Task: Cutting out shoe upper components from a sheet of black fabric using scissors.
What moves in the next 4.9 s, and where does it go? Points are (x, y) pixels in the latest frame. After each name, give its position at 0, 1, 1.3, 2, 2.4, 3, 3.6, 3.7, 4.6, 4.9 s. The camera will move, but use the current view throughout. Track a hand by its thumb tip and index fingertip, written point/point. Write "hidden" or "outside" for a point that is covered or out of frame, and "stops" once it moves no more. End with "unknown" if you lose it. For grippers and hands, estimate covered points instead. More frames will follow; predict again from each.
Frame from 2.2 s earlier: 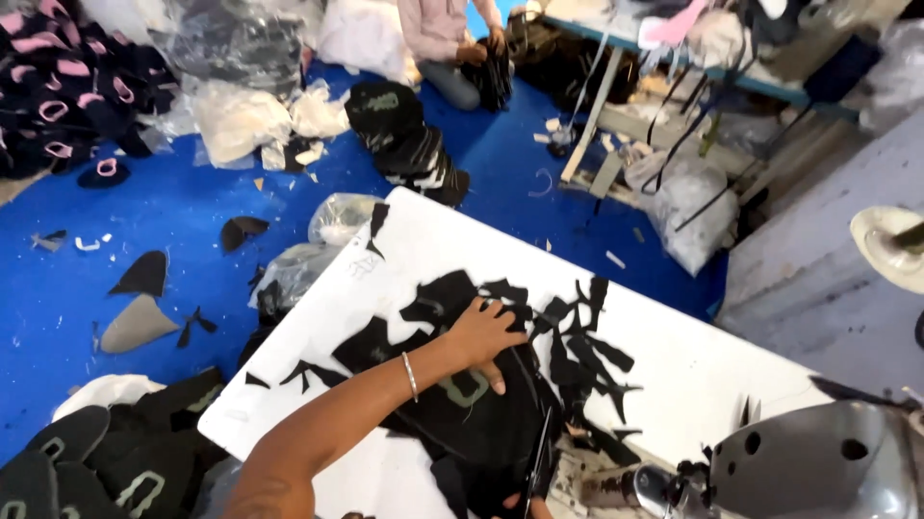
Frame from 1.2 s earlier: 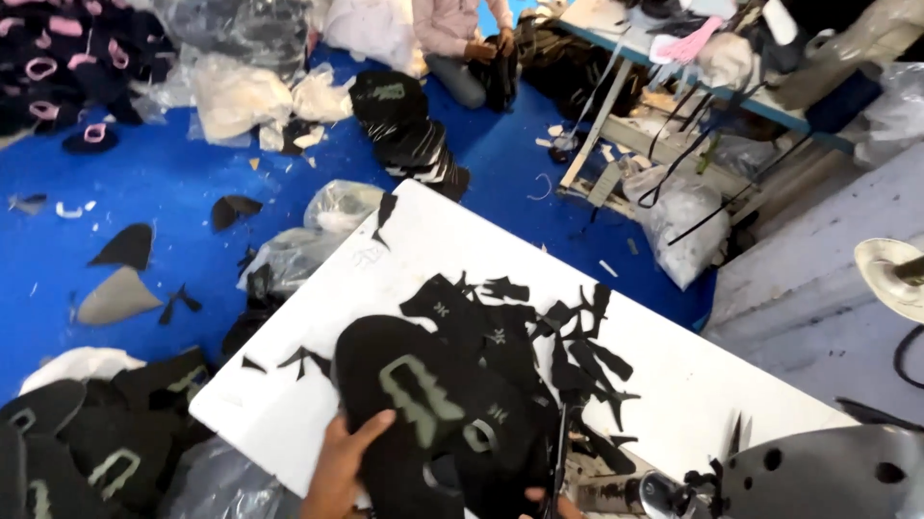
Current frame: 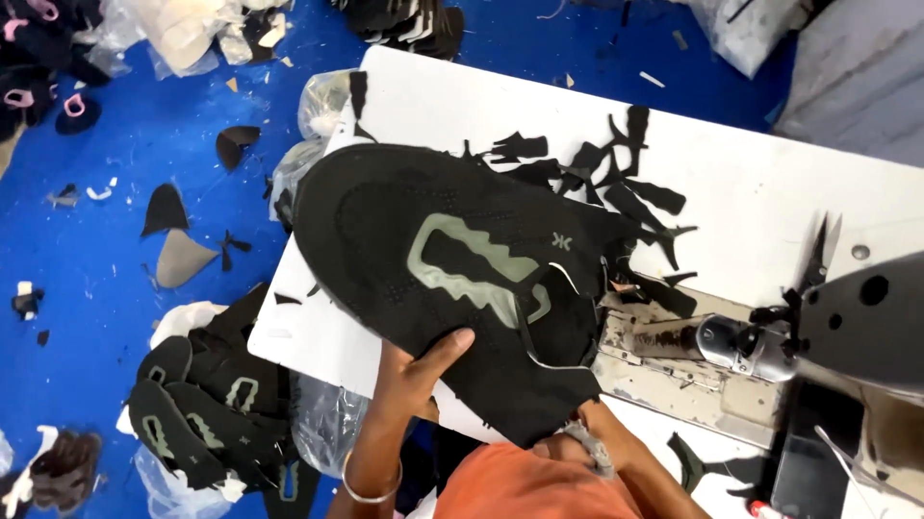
black shoe upper with grey-green lace trim: (455, 274) (453, 278) (446, 281) (463, 299) (462, 294) (457, 296) (481, 272) (492, 278) stops
black scissors with cloth-wrapped handle: (585, 437) (578, 455) (576, 450) (531, 343) (522, 339) (519, 345) (518, 353) (523, 353) (526, 364) (517, 366)
left hand: (471, 335)/(464, 301) (468, 341)/(462, 315) (465, 346)/(456, 320) (470, 361)/(469, 338) (464, 355)/(466, 338) (452, 350)/(450, 316) (458, 318)/(454, 293) (454, 290)/(438, 252) (461, 322)/(452, 282) (455, 322)/(449, 276)
right hand: (543, 449)/(536, 396) (538, 441)/(540, 366) (537, 433)/(530, 373) (524, 406)/(507, 351) (522, 393)/(507, 367) (524, 402)/(519, 383) (510, 419)/(508, 390) (572, 396)/(498, 391) (540, 448)/(496, 372) (514, 433)/(514, 400)

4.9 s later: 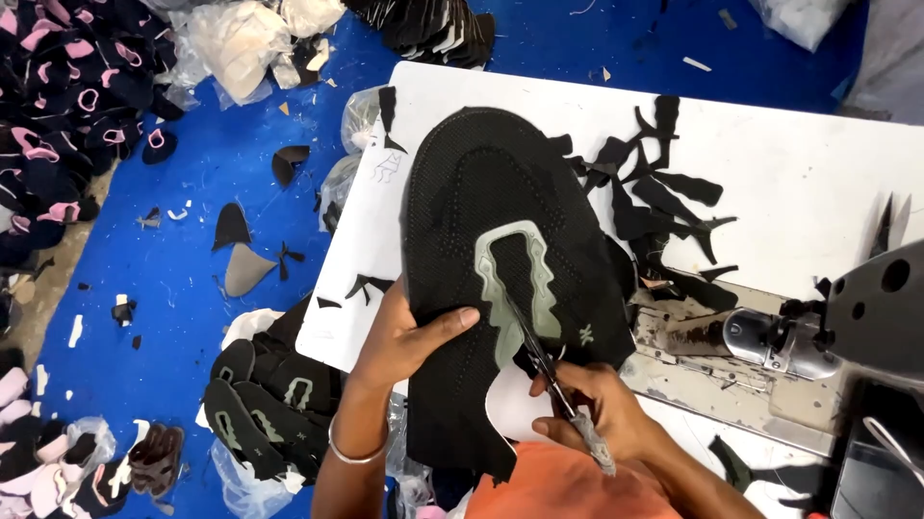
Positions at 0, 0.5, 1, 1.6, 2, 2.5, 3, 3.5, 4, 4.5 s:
black shoe upper with grey-green lace trim: (508, 277) (513, 285) (517, 290) (507, 288) (511, 295) (514, 305) (498, 307) (508, 302) (512, 302) (497, 319)
left hand: (472, 316)/(468, 272) (480, 325)/(475, 289) (481, 329)/(480, 273) (497, 335)/(493, 317) (472, 327)/(471, 291) (478, 312)/(462, 248) (483, 317)/(471, 289) (454, 291)/(437, 246) (476, 296)/(450, 238) (449, 304)/(440, 247)
right hand: (538, 430)/(539, 398) (541, 427)/(537, 395) (539, 424)/(535, 387) (537, 407)/(530, 382) (535, 412)/(528, 381) (529, 431)/(511, 377) (543, 401)/(514, 371) (533, 406)/(545, 388) (536, 396)/(522, 372) (544, 409)/(518, 364)

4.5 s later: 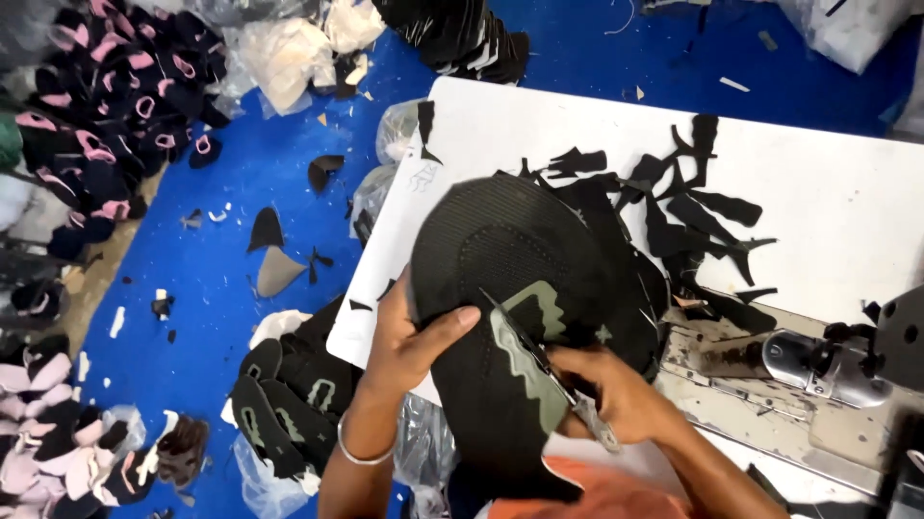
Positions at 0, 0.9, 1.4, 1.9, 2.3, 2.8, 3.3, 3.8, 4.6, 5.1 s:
black shoe upper with grey-green lace trim: (523, 329) (538, 315) (568, 289) (565, 271) (577, 300) (552, 271) (575, 278) (550, 284) (522, 277) (552, 281)
black scissors with cloth-wrapped handle: (552, 378) (526, 326) (527, 301) (572, 379) (588, 403) (583, 400) (614, 408) (624, 430) (640, 463) (653, 479)
left hand: (476, 312)/(468, 256) (451, 316)/(458, 291) (495, 313)/(489, 303) (456, 330)/(443, 288) (502, 315)/(486, 279) (494, 323)/(475, 296) (504, 312)/(489, 277) (496, 321)/(495, 283) (509, 315)/(485, 281) (532, 312)/(532, 308)
right hand: (565, 423)/(540, 376) (550, 334)/(548, 318) (533, 381)/(540, 366) (550, 391)/(554, 372) (555, 436)/(566, 417) (561, 411)/(551, 375) (600, 436)/(590, 412) (636, 443)/(615, 385) (607, 451)/(595, 400) (618, 453)/(608, 407)

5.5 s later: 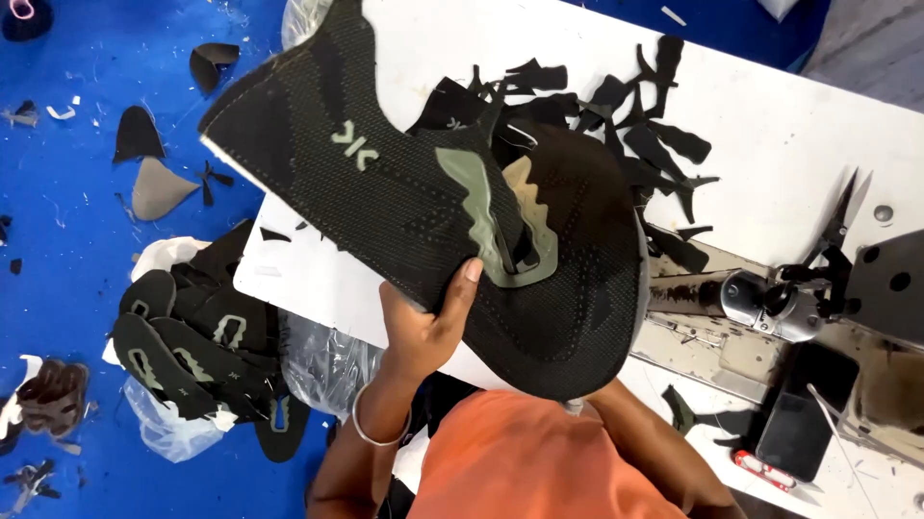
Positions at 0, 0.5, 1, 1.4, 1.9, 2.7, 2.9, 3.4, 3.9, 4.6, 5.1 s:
black shoe upper with grey-green lace trim: (491, 223) (481, 234) (486, 233) (481, 230) (473, 248) (483, 260) (483, 260) (486, 267) (483, 263) (493, 285) (485, 296)
black scissors with cloth-wrapped handle: (572, 401) hidden hidden hidden hidden (518, 272) (516, 272) (515, 277) (500, 281) (495, 273) (492, 291)
left hand: (474, 265)/(473, 257) (475, 271)/(471, 253) (470, 276)/(464, 256) (463, 275)/(459, 257) (471, 286)/(468, 272) (470, 290)/(463, 265) (466, 292)/(458, 264) (468, 296)/(461, 270) (439, 281)/(434, 247) (453, 296)/(446, 264) (445, 308)/(440, 277)
right hand: (537, 372)/(528, 332) (541, 371)/(531, 332) (542, 373)/(531, 335) (543, 365)/(533, 330) (545, 360)/(534, 326) (550, 351)/(539, 320) (549, 350)/(538, 319) (549, 348)/(540, 319) (547, 347)/(538, 319) (543, 336)/(536, 309) (531, 372)/(523, 337)

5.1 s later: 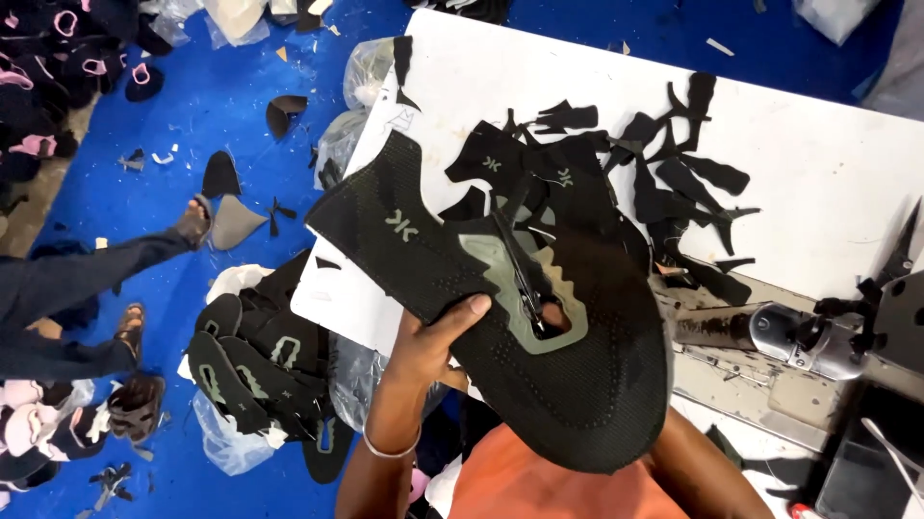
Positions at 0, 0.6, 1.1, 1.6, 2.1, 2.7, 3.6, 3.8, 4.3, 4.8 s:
black shoe upper with grey-green lace trim: (517, 296) (361, 267) (474, 334) (481, 308) (493, 320) (491, 314) (503, 328) (472, 316) (260, 351) (205, 398)
black scissors with cloth-wrapped handle: (531, 306) (551, 362) (576, 357) (588, 364) (578, 357) (571, 349) (578, 318) (584, 297) (620, 259) (610, 260)
left hand: (480, 305)/(477, 277) (351, 282)/(340, 251) (461, 310)/(458, 290) (472, 300)/(469, 279) (488, 310)/(491, 280) (485, 303)/(482, 277) (495, 313)/(495, 291) (458, 301)/(463, 278) (203, 367)/(202, 343) (338, 365)/(324, 356)
right hand: (568, 387)/(561, 353) (587, 407)/(570, 357) (565, 433)/(550, 336) (562, 422)/(563, 329) (589, 429)/(534, 337) (547, 401)/(549, 338) (555, 351)/(569, 302) (564, 334)/(583, 286) (615, 292)/(625, 259) (590, 288)/(605, 256)

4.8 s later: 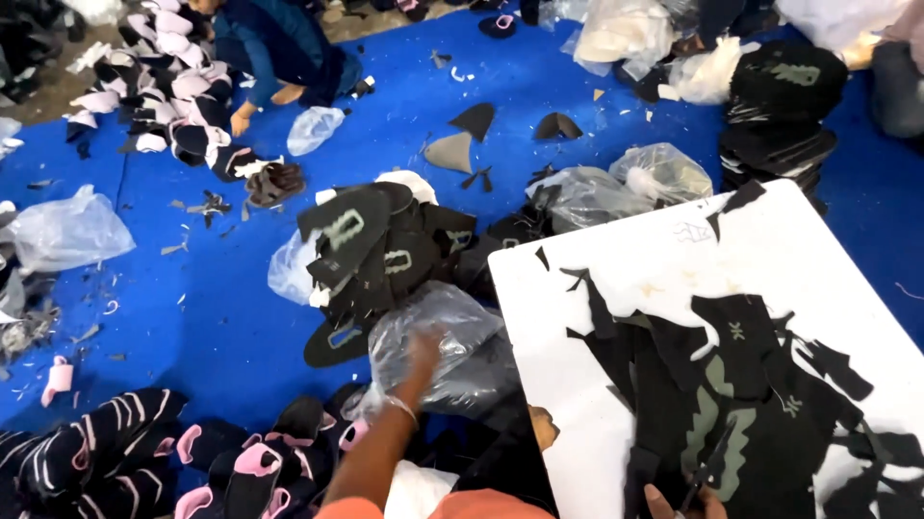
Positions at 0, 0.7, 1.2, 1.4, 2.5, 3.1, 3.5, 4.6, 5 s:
black shoe upper with grey-green lace trim: (722, 432) (722, 432) (722, 432) (722, 432) (698, 372) (657, 200) (677, 328) (708, 411) (700, 410)
black scissors with cloth-wrapped handle: (697, 483) (696, 494) outside outside outside outside outside outside outside
left hand: (422, 315)/(422, 299) (576, 292)/(584, 284) (669, 414)/(649, 405) (631, 417)/(622, 397) (698, 425)/(709, 406) (625, 238)/(626, 218) (648, 314)/(646, 297) (681, 467)/(682, 454) (680, 469)/(679, 456)
right hand: (658, 484)/(695, 476) (650, 497)/(688, 491) outside/(708, 514) (695, 518)/(715, 518) outside outside outside outside outside

